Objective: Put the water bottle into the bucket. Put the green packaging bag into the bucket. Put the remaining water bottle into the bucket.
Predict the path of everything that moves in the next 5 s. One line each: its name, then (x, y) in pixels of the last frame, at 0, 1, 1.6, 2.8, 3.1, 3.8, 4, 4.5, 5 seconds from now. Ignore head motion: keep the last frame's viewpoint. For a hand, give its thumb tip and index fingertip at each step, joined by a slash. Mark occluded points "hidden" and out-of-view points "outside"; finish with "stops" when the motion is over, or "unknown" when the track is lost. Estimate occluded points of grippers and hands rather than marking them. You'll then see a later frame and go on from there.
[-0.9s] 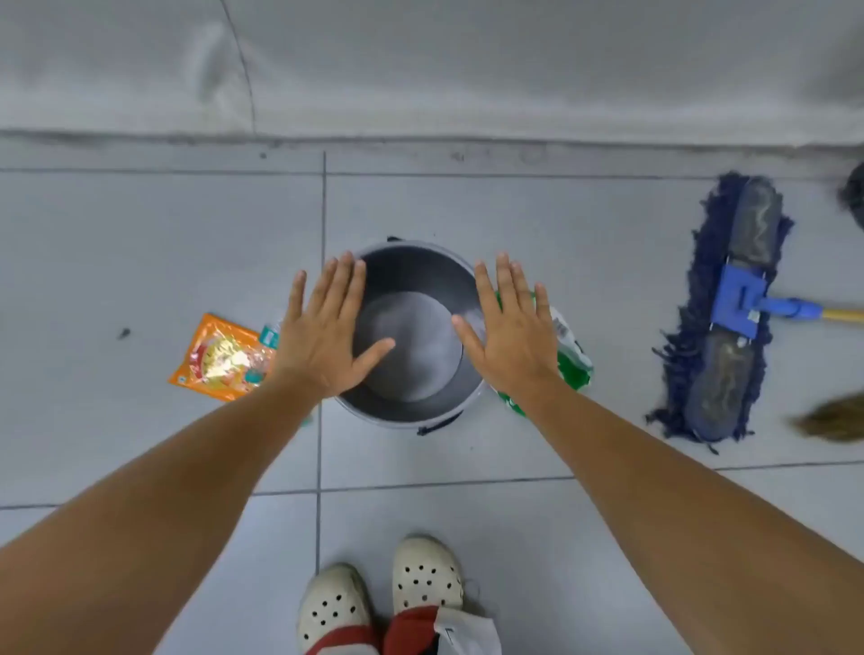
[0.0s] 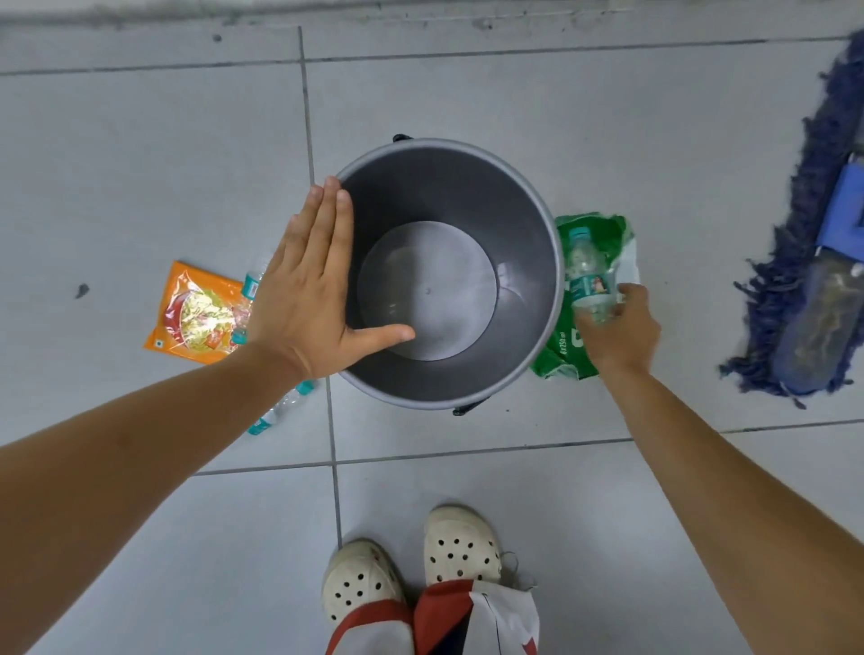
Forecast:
small clear water bottle with teal label: (589, 277) (450, 313) (450, 313) hidden hidden hidden hidden hidden hidden
green Sprite packaging bag: (583, 294) (603, 295) (612, 310) (408, 311) stops
small clear water bottle with teal label: (251, 290) (251, 290) (251, 290) (251, 290) (251, 290) (251, 290) (251, 290) (181, 286) (373, 254)
left hand: (411, 318)/(345, 196) (411, 323)/(345, 198) (411, 326)/(341, 196) (415, 332)/(339, 199) (412, 327)/(338, 198) (251, 222)/(215, 182) (243, 311)/(187, 297) (215, 308)/(198, 309) (169, 280)/(191, 270)
right hand: (581, 311)/(614, 291) (523, 335)/(555, 274) (621, 324)/(629, 276) (454, 259)/(521, 181) (428, 236)/(473, 161) (470, 249)/(510, 177) (471, 249)/(513, 175) (476, 246)/(512, 176) (482, 241)/(515, 177)

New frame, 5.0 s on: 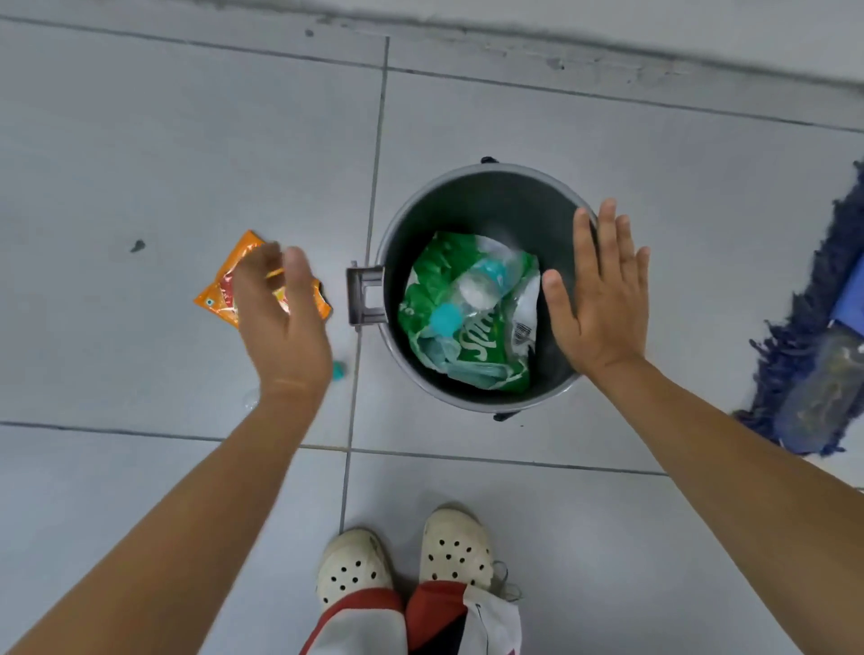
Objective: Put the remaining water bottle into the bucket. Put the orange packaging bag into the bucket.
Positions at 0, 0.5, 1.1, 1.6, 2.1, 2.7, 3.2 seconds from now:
small clear water bottle with teal label: (331, 374) (296, 390) (348, 277) (525, 293) (525, 293) (525, 293) hidden
orange snack bag: (257, 284) (257, 284) (257, 284) (257, 284) (339, 269) (278, 170) (507, 277)
left hand: (284, 256)/(286, 248) (322, 396)/(321, 357) (362, 190)/(342, 207) (298, 211)/(290, 219) (345, 320)/(318, 275) (320, 222)/(274, 175) (517, 333)/(492, 258)
right hand: (551, 266)/(586, 213) (553, 266)/(587, 209) (548, 268)/(583, 213) (545, 269)/(583, 216) (546, 269)/(584, 210) (548, 267)/(583, 213) (570, 265)/(600, 213)

